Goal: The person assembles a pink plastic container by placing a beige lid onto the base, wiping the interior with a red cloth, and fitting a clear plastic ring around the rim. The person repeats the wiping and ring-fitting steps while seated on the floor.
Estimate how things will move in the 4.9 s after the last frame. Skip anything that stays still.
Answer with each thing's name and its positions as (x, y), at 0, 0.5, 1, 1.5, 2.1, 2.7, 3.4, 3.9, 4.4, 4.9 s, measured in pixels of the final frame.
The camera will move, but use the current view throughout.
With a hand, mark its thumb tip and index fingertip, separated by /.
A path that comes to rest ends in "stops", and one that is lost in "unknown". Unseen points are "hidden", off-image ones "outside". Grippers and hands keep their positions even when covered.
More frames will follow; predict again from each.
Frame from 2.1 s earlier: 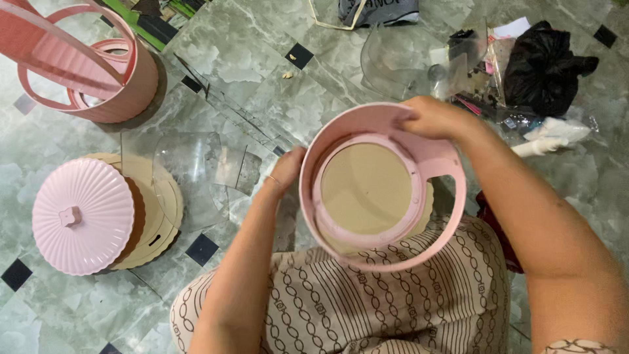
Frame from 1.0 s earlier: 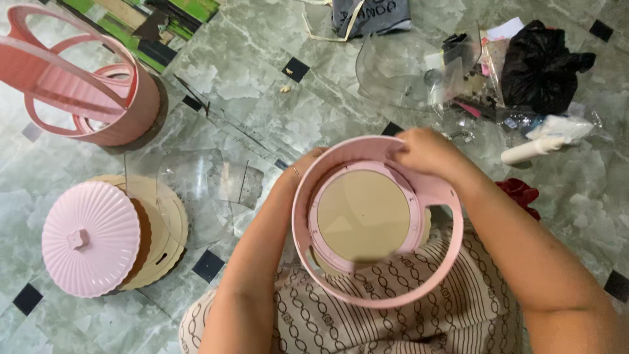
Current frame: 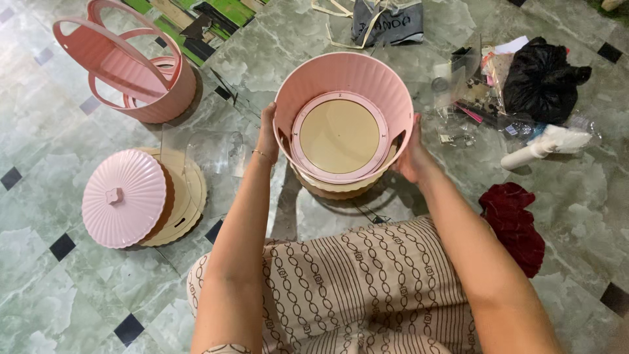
pink ribbed container frame: (343, 120) (326, 119) (344, 122) (356, 122) (358, 122) (358, 122) stops
dark red cloth: (514, 224) (514, 224) (546, 194) (348, 108) (341, 113) (344, 131) (342, 151) (355, 150) (378, 123) (333, 158)
left hand: (272, 104)/(291, 105) (287, 161)/(274, 167) (302, 164)/(298, 174) (291, 112)/(298, 105) (289, 116)/(301, 108) (287, 115)/(298, 107) stops
right hand: (421, 115)/(388, 120) (510, 186)/(538, 175) (554, 184)/(558, 167) (339, 109)/(347, 88) (322, 134)/(313, 123) (325, 159)/(318, 153) (340, 167)/(331, 162) (356, 172)/(340, 158) (376, 124)/(378, 118) (342, 166)/(329, 159)

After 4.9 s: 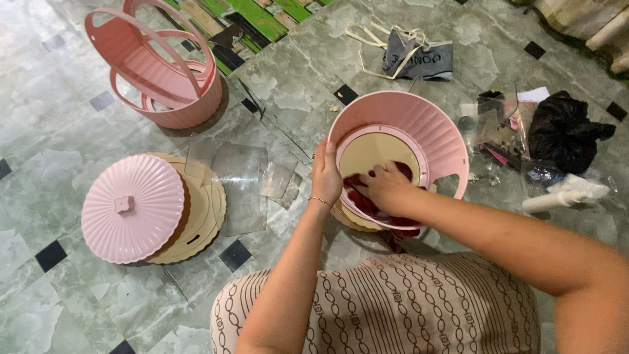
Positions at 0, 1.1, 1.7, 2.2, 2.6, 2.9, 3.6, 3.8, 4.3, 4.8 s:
pink ribbed container frame: (396, 160) (402, 164) (406, 177) (400, 175) (384, 165) (379, 163) (398, 137) (413, 154) (437, 164) (445, 173)
beige scalloped plate: (377, 170) (382, 180) (386, 188) (384, 189) (374, 178) (370, 177) (384, 162) (390, 177) (405, 175) (410, 184)
pink container frame with beige base: hidden hidden hidden (377, 247) (377, 247) (377, 247) (386, 220) (388, 232) (385, 227) (393, 240)
dark red cloth: (381, 195) (389, 169) (417, 209) (405, 174) outside (576, 272) (537, 264) stops
left hand: (328, 145)/(333, 137) (333, 148)/(339, 140) (335, 147)/(342, 145) (319, 151)/(333, 144) (320, 173)/(319, 174) (327, 184)/(331, 191) (338, 164)/(347, 166) (348, 178)/(352, 180) (348, 177)/(367, 180) (345, 179)/(365, 176)
right hand: (373, 198)/(358, 189) (362, 165)/(356, 146) (405, 217)/(405, 207) (429, 166)/(393, 146) (627, 220)/outside (607, 269)/(628, 246) (503, 238)/(518, 214) (487, 222)/(511, 192) (392, 211)/(410, 201) (378, 173)/(383, 178)

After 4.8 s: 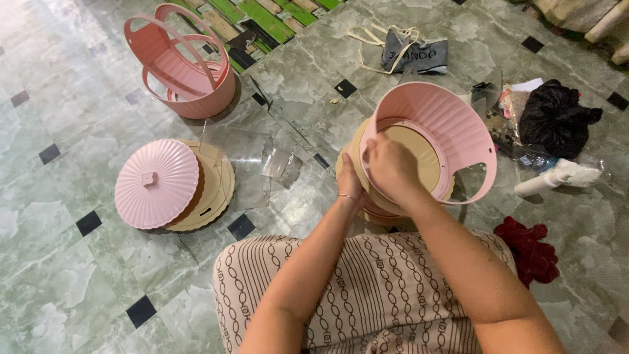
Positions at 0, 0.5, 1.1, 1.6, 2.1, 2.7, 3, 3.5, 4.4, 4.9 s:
pink ribbed container frame: (428, 146) (413, 154) (490, 168) (464, 179) (472, 173) stops
beige scalloped plate: (403, 164) (395, 171) (361, 164) (361, 162) (369, 163) (372, 163) (372, 169) (369, 157) (356, 185) (356, 183)
pink container frame with beige base: (383, 211) (370, 212) (355, 212) (348, 210) hidden hidden hidden (337, 199) (321, 170) (321, 173)
left hand: (343, 158)/(362, 158) (340, 162)/(358, 165) (301, 152)/(325, 154) (307, 153)/(321, 152) (315, 148)/(329, 150) (321, 153)/(325, 150) (324, 157)/(326, 150) (312, 142)/(325, 140) (340, 146)/(344, 155) (335, 156)/(337, 166)
right hand: (369, 145)/(374, 152) (348, 147)/(352, 143) (425, 182)/(438, 190) (403, 169)/(424, 172) (305, 143)/(315, 140) (308, 148)/(316, 141) (310, 150)/(317, 142) (347, 208)/(339, 166) (333, 143)/(342, 138) (333, 157)/(343, 151)

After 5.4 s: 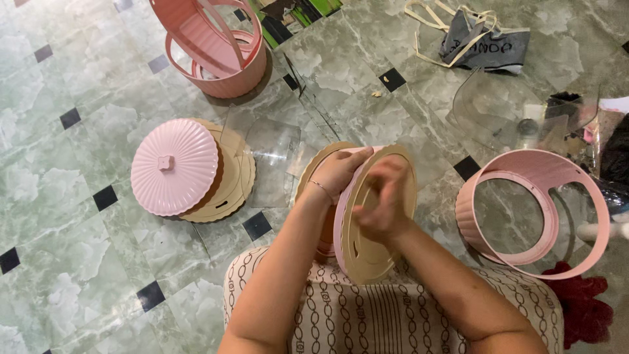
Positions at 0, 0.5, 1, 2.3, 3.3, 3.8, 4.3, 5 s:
beige scalloped plate: (378, 215) (375, 220) (373, 233) (383, 205) (399, 199) (395, 199) (419, 202) (404, 186)
pink container frame with beige base: (334, 206) (335, 209) (332, 213) (341, 204) (357, 194) (355, 189) (357, 190) (376, 216)
left hand: (369, 148)/(375, 161) (367, 148)/(378, 161) (370, 169)/(379, 171) (365, 149)/(376, 160) (372, 177)/(373, 190) (376, 181)/(374, 195) (352, 178)/(357, 192) (344, 179)/(342, 184)
right hand: (359, 199)/(376, 171) (361, 163)/(377, 155) (365, 179)/(377, 173) (354, 231)/(359, 189) (366, 215)/(374, 192) (369, 195)/(379, 175) (392, 197)/(402, 188) (343, 163)/(352, 157)

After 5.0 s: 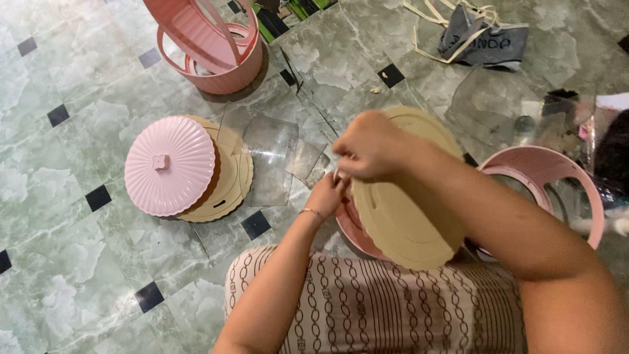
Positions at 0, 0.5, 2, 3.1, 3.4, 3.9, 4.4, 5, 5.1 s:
beige scalloped plate: (409, 189) (390, 187) (210, 200) stops
pink container frame with beige base: (378, 216) (396, 215) (396, 215) (396, 215) (396, 215) (396, 215) (397, 202) stops
clear curved plastic panel: (273, 157) (273, 157) (334, 106) (403, 193) (457, 157) (432, 138) (497, 137) (560, 184) (557, 182)
left hand: (345, 178)/(343, 182) (336, 190)/(335, 180) (189, 212)/(141, 236) (306, 98)/(306, 93) (391, 204)/(406, 186) (454, 223)/(456, 205) (359, 196)/(329, 177) (339, 172)/(357, 147) (349, 164)/(363, 149)
right hand: (345, 164)/(355, 157) (353, 226)/(357, 195) (379, 139)/(376, 138) (455, 252)/(456, 245) (477, 186)/(473, 182) (444, 161)/(451, 133) (514, 118)/(471, 116) (580, 115)/(495, 137) (572, 113)/(493, 137)

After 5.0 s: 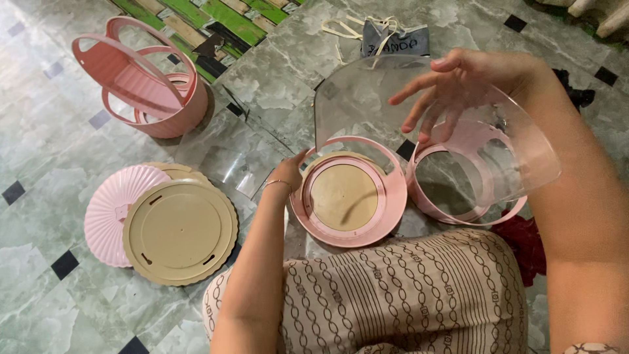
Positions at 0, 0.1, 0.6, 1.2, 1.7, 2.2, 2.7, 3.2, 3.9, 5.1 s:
beige scalloped plate: (181, 231) (181, 231) (181, 231) (181, 231) (181, 231) (181, 231) (181, 231) (181, 231) (181, 231) (181, 212)
pink container frame with beige base: (348, 193) (349, 193) (351, 182) (351, 182) (346, 176) (347, 179) (346, 181) (348, 184) (349, 182) (346, 171)
clear curved plastic panel: (432, 128) (430, 127) (420, 130) (352, 128) (344, 136) (342, 141) (341, 141) (352, 146) (354, 146) (357, 138)
left hand: (294, 174)/(306, 149) (302, 164)/(312, 149) (346, 143)/(345, 116) (278, 137)/(281, 130) (302, 160)/(300, 151) (298, 163)/(296, 144) (297, 157)/(296, 146) (304, 156)/(299, 147) (304, 160)/(297, 149) (156, 230)/(133, 250)
right hand: (426, 72)/(390, 107) (421, 72)/(389, 107) (397, 83)/(368, 122) (374, 119)/(362, 110) (371, 130)/(363, 121) (372, 137)/(360, 126) (374, 142)/(361, 129) (380, 156)/(380, 130) (383, 154)/(384, 132) (384, 169)/(395, 133)

